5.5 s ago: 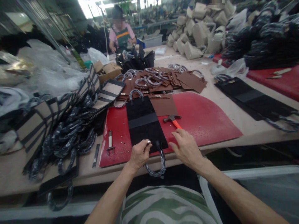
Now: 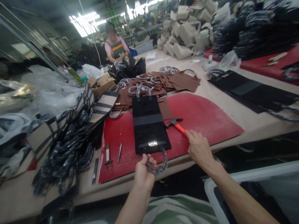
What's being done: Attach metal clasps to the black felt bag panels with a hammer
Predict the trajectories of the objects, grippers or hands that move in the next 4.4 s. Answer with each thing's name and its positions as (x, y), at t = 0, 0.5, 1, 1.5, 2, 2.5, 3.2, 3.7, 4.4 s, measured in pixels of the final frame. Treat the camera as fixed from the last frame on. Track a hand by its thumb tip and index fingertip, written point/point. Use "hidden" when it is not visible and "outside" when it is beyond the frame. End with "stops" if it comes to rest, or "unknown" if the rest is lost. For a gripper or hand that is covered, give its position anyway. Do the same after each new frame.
black felt bag panel with handles: (149, 121) (152, 125) (150, 124) (150, 124) (150, 124) (150, 124) (151, 129) (157, 127) hidden
claw hammer with orange handle: (188, 135) (195, 135) stops
flat two-pronged metal punch: (108, 156) (108, 156) (108, 156) (108, 156) (105, 154) (132, 145) (136, 145) (147, 139) (138, 142)
left hand: (146, 154)/(148, 155) (155, 160)/(162, 163) (143, 163)/(145, 171) (105, 155)/(102, 160) (111, 153)/(108, 156) (138, 146)/(137, 145) (143, 146)/(142, 146) (151, 140)/(151, 139) (145, 143)/(145, 142)
right hand: (191, 140)/(185, 132) (166, 150)/(165, 139) (161, 150)/(159, 141) (160, 152)/(159, 140) (164, 154)/(159, 142) (172, 161)/(179, 151) (166, 162)/(165, 165) (172, 145)/(167, 157) unknown

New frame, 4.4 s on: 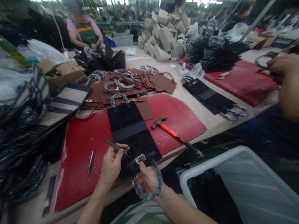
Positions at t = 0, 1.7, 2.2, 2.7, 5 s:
flat two-pronged metal punch: (116, 147) (109, 154) (111, 156) (108, 158) (112, 156)
left hand: (125, 148)/(125, 146) (116, 156)/(117, 153) (116, 158)/(117, 155) (113, 158)/(114, 157) (119, 160)/(120, 156)

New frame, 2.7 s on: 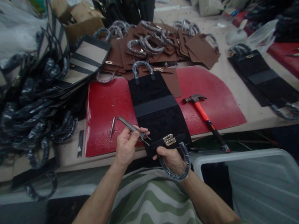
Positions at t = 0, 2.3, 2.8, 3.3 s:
flat two-pronged metal punch: (132, 128) (136, 128) (140, 126) (144, 128)
left hand: (139, 130)/(138, 129) (145, 133)/(145, 130) (146, 130)/(147, 128) (149, 134)/(153, 131)
right hand: (156, 148)/(155, 151) (157, 149)/(156, 154) (156, 146)/(156, 152) (169, 158)/(166, 154)

